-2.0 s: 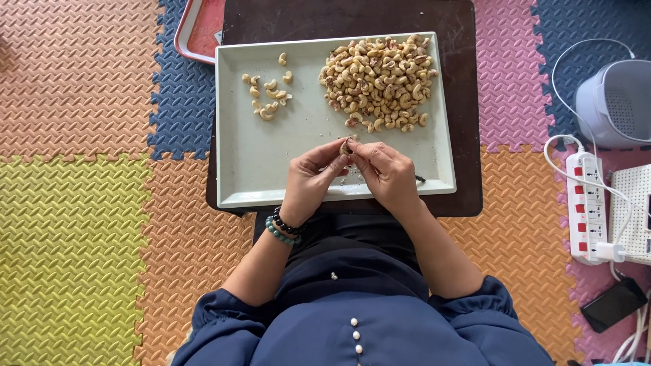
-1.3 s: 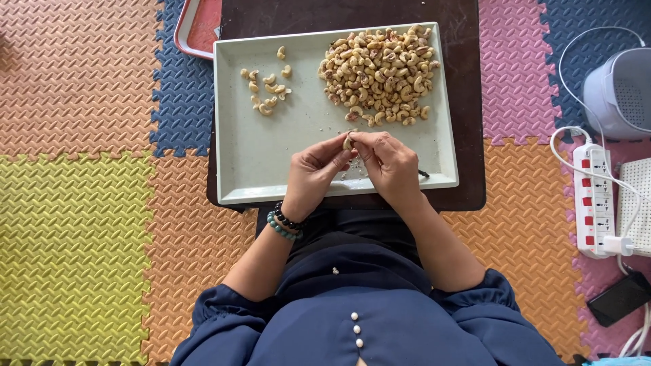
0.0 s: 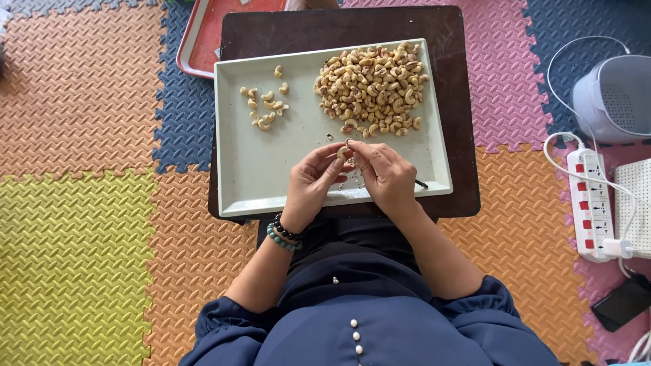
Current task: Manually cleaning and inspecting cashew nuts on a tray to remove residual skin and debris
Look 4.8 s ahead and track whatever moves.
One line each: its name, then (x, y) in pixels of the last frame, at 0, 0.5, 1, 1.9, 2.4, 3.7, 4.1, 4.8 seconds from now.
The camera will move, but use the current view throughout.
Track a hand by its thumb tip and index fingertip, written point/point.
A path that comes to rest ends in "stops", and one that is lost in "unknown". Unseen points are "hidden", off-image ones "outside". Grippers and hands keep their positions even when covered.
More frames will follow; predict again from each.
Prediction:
cashew nut: (344, 153) (340, 152) (340, 153) (341, 152) hidden (292, 99) stops
left hand: (341, 161)/(341, 143) (338, 160)/(341, 138) (342, 163)/(341, 139) (342, 162)/(340, 141) (311, 106)/(318, 95) (348, 160)/(345, 142) (345, 159)/(344, 144) (348, 163)/(347, 147)

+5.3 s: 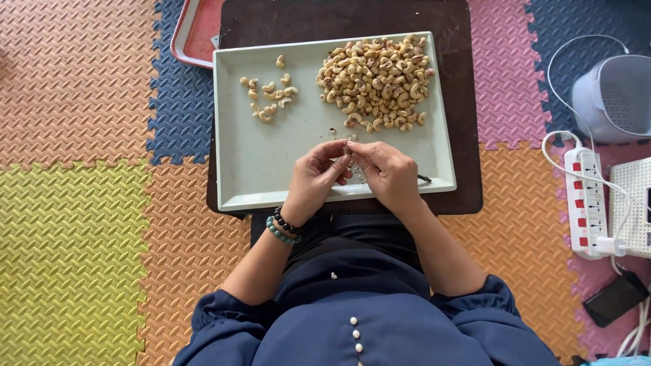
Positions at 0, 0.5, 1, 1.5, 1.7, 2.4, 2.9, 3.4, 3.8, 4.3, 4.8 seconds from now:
cashew nut: (347, 150) (350, 139) (346, 139) (343, 141) (343, 140) (347, 137) stops
left hand: (346, 159)/(345, 143) (349, 148)/(348, 127) (348, 149)/(344, 126) (351, 152)/(342, 131) (350, 150)/(344, 131) (345, 144)/(346, 129) (346, 145)/(347, 129) (349, 147)/(350, 132) (352, 147)/(350, 132) (346, 142)/(350, 129) (346, 145)/(351, 133)
right hand: (351, 154)/(347, 147) (356, 149)/(354, 136) (353, 151)/(349, 143) (354, 149)/(348, 142) (356, 147)/(349, 141) (355, 147)/(351, 135) (354, 146)/(352, 134) (359, 141)/(353, 137) (358, 143)/(353, 139) stops

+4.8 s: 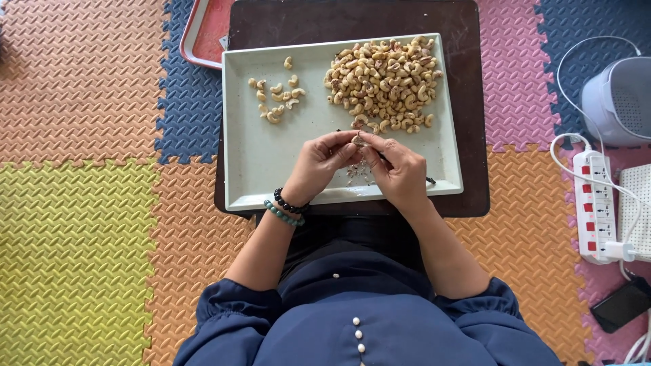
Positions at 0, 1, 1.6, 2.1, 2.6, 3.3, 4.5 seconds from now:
left hand: (351, 145)/(356, 133) (354, 148)/(356, 136) (352, 147)/(356, 127) (354, 149)/(355, 130) (360, 153)/(357, 137) (361, 155)/(358, 139) (353, 148)/(353, 126)

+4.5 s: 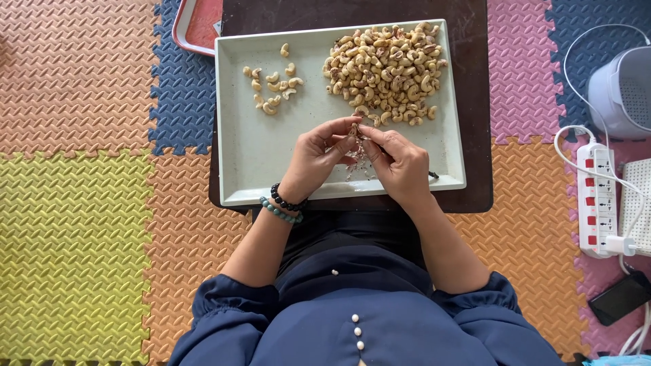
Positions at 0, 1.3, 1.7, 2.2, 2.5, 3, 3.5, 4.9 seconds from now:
left hand: (353, 139)/(354, 117) (352, 140)/(357, 124) (344, 133)/(350, 121) (344, 132)/(349, 121) (342, 132)/(347, 121) (342, 131)/(348, 121) (347, 134)/(352, 124) (343, 138)/(348, 128)
right hand: (363, 141)/(359, 130) (369, 137)/(365, 126) (363, 141)/(358, 135) (361, 142)/(355, 135) (361, 142)/(355, 137) (360, 143)/(354, 137) (360, 141)/(357, 137) (360, 150)/(356, 144)

